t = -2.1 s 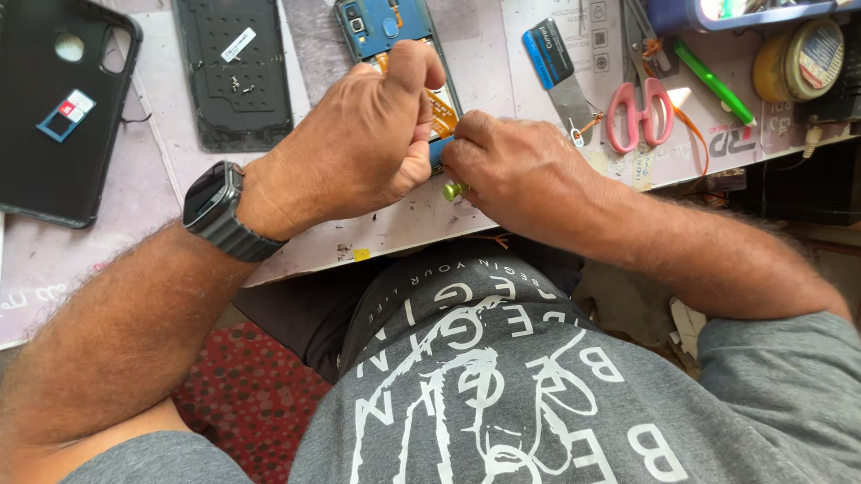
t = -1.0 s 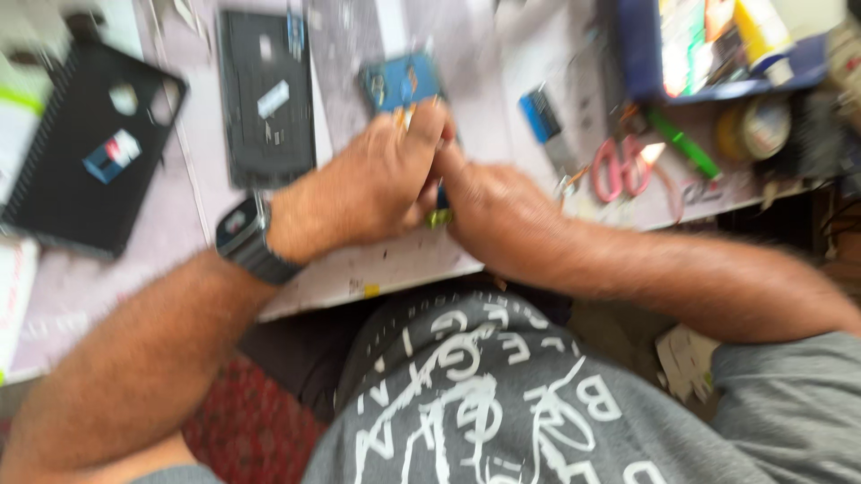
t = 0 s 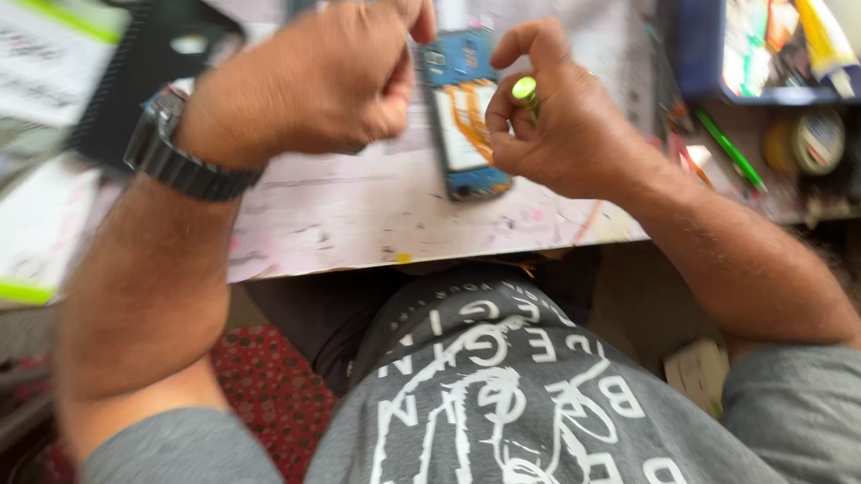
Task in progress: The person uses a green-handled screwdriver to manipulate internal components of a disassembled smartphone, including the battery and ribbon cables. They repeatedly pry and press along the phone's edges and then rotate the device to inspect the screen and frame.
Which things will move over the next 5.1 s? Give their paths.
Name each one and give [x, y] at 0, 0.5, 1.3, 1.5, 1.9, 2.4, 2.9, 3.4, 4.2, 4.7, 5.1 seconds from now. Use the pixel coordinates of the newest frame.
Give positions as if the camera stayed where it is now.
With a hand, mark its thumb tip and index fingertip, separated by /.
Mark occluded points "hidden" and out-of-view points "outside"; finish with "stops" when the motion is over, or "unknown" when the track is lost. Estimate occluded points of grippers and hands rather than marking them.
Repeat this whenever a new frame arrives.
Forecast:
green precision screwdriver: [525, 94] outside [594, 28] [578, 131] [577, 166] [572, 163] [571, 164] [560, 174] [538, 178] [525, 172] [541, 174]
opened blue smartphone with orange ribbon cables: [467, 116] [467, 116] [467, 116] [467, 116] [475, 104] stops
left hand: [398, 87]/[416, 34] [320, 37]/outside [391, 39]/[390, 2] [439, 126]/[458, 90] [434, 155]/[446, 127] [435, 153]/[446, 125] [435, 155]/[449, 123] [436, 159]/[444, 127] [436, 155]/[443, 127] [434, 159]/[440, 133] [435, 158]/[440, 135]
right hand: [500, 143]/[504, 65] [362, 59]/outside [541, 66]/[553, 64] [558, 153]/[592, 105] [567, 183]/[623, 148] [561, 178]/[614, 147] [561, 178]/[617, 153] [545, 188]/[578, 153] [547, 199]/[549, 183] [551, 180]/[548, 170] [549, 184]/[553, 170]

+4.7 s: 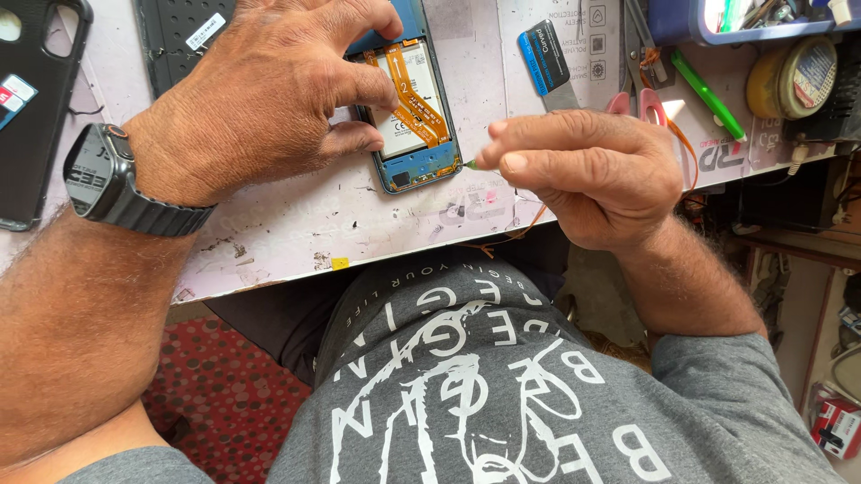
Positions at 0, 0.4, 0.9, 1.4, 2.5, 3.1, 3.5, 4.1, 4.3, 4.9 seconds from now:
green precision screwdriver: [476, 164] [494, 168] [492, 178] [490, 185] hidden [497, 179] [493, 175] stops
left hand: [374, 147]/[377, 116] [375, 146]/[378, 118] [372, 156]/[367, 59] [371, 161]/[359, 42] [379, 151]/[375, 34] [378, 151]/[371, 43] [374, 155]/[364, 56] stops
right hand: [508, 170]/[503, 163] [506, 178]/[507, 165] [499, 192]/[503, 182] [509, 208]/[512, 192] [509, 188]/[507, 163] [513, 201]/[518, 176] [511, 182]/[510, 165] [505, 185]/[508, 171] [505, 195]/[505, 177] [503, 193]/[499, 177]

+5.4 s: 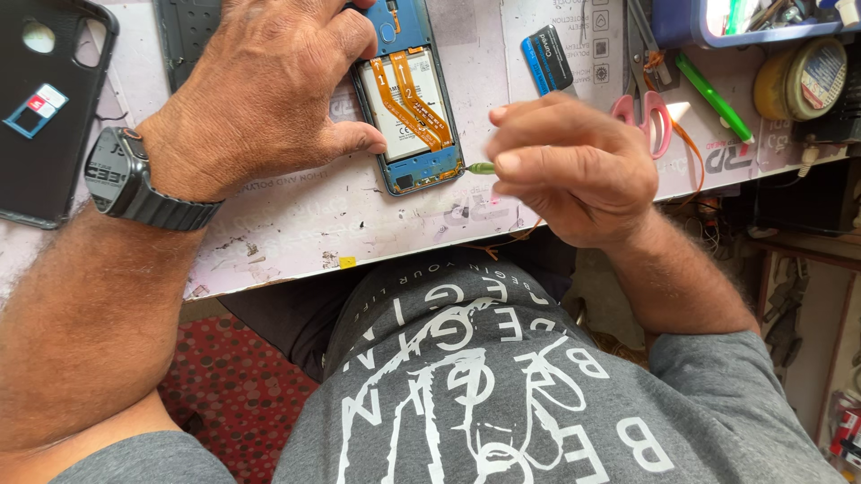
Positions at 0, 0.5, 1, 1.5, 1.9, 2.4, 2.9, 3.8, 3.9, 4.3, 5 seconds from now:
green precision screwdriver: [484, 169] [494, 162] [515, 129] [487, 140] [538, 93] [618, 66] [617, 71] [585, 128] [535, 154] [452, 201] [433, 197]
opened blue smartphone with orange ribbon cables: [408, 94] [406, 94] [408, 86] [378, 50] [365, 51] [360, 55] [364, 57] [405, 91] [405, 91] [408, 112] [405, 111]
left hand: [378, 150]/[366, 59] [376, 151]/[363, 59] [406, 147]/[429, 101] [425, 143]/[448, 96] [441, 119]/[497, 60] [457, 127]/[484, 66] [449, 125]/[463, 97] [223, 12]/outside [287, 59]/[291, 14] [387, 148]/[388, 92] [393, 142]/[392, 83]
right hand: [499, 188]/[501, 161] [500, 190]/[505, 147] [535, 133]/[534, 96] [510, 145]/[512, 135] [561, 100]/[574, 69] [648, 66]/[691, 27] [649, 68]/[694, 28] [614, 118]/[638, 80] [564, 141]/[593, 107] [454, 213]/[471, 176] [450, 200]/[460, 174]

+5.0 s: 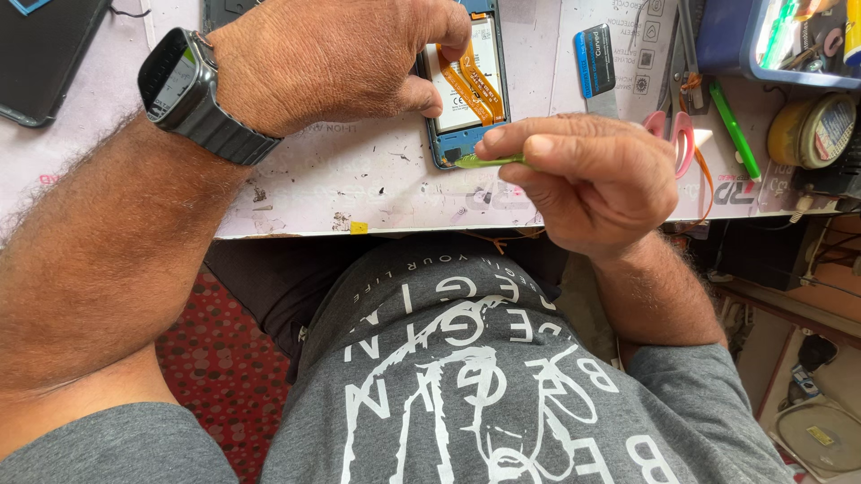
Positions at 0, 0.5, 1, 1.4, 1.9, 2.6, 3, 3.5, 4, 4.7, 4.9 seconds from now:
green precision screwdriver: [498, 160] [505, 156] [505, 159] [484, 172] [471, 173] [454, 176] [455, 165] [464, 166] [468, 185] [477, 197] [475, 195]
left hand: [435, 105]/[449, 43] [436, 105]/[448, 46] [438, 108]/[452, 46] [437, 106]/[451, 44] [431, 115]/[449, 55] [434, 115]/[452, 51] [438, 111]/[454, 44] [419, 95]/[437, 33] [389, 4]/outside [422, 85]/outside [427, 86]/outside
right hand: [509, 168]/[538, 138] [517, 162]/[547, 132] [516, 169]/[545, 134] [488, 201]/[507, 172] [479, 181]/[471, 170] [454, 219]/[450, 197] [466, 191]/[469, 160] [492, 184]/[486, 173] [492, 204]/[481, 201] [487, 215]/[477, 210] [482, 219]/[473, 210]

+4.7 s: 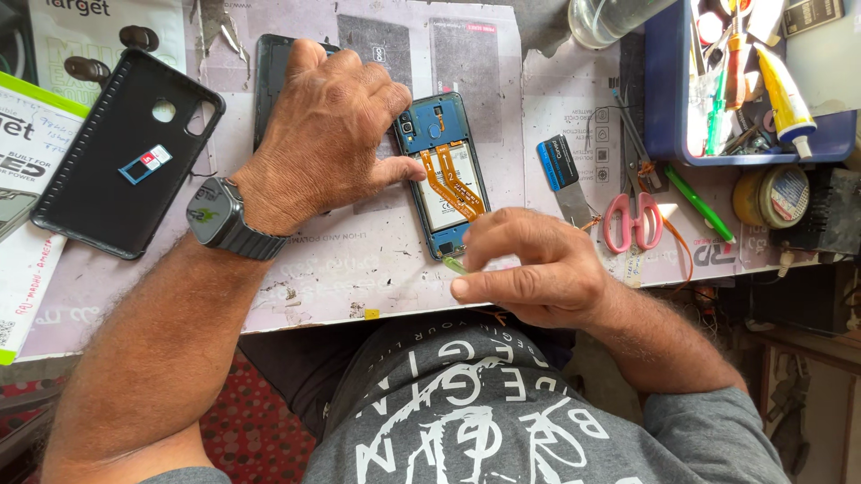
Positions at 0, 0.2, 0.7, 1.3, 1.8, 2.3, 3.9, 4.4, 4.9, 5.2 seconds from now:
left hand: [417, 177]/[391, 112] [421, 178]/[397, 113] [427, 186]/[379, 118] [423, 181]/[375, 121] [421, 171]/[383, 120] [423, 171]/[389, 123] unknown
right hand: [469, 280]/[454, 278] [465, 283]/[450, 278] [468, 296]/[451, 285] [470, 275]/[454, 270] [471, 269]/[462, 262] [468, 269]/[457, 260] [465, 273]/[454, 270] [460, 275]/[445, 271] [453, 268]/[447, 254] [454, 260]/[446, 246]

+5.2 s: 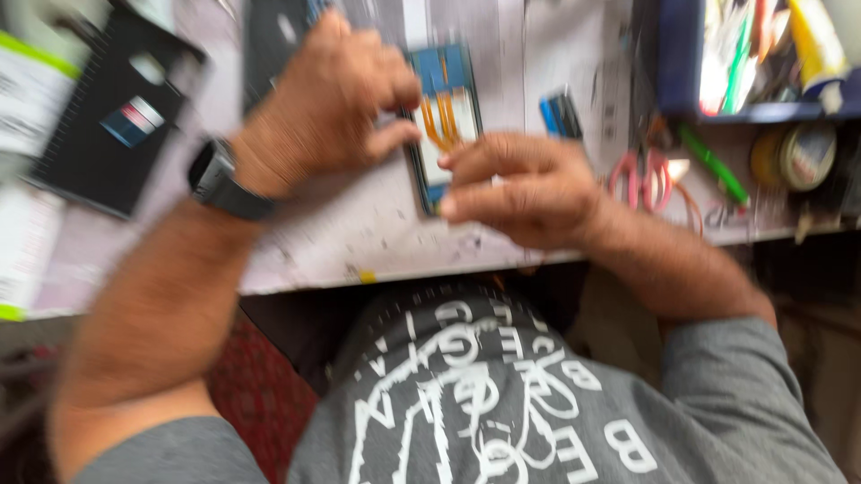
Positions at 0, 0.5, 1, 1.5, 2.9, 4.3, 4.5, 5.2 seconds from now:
green precision screwdriver: hidden hidden [497, 106] [451, 97] [448, 97] [452, 99] [452, 103] [492, 20]
opened blue smartphone with orange ribbon cables: [447, 128] [446, 111] [442, 112] [426, 101] [425, 98] [430, 98] [430, 98] [470, 140]
left hand: [412, 137]/[395, 113] [402, 164]/[413, 156] [428, 199]/[425, 193] [421, 180]/[421, 181] [447, 181]/[456, 161] [286, 71]/[293, 32] [259, 63]/[262, 24] [442, 129]/[389, 74]
right hand: [455, 216]/[445, 199] [467, 203]/[448, 205] [512, 84]/[520, 60] [449, 66]/[446, 60] [440, 67]/[432, 67] [442, 67]/[439, 34] [448, 72]/[442, 37] [478, 28]/outside

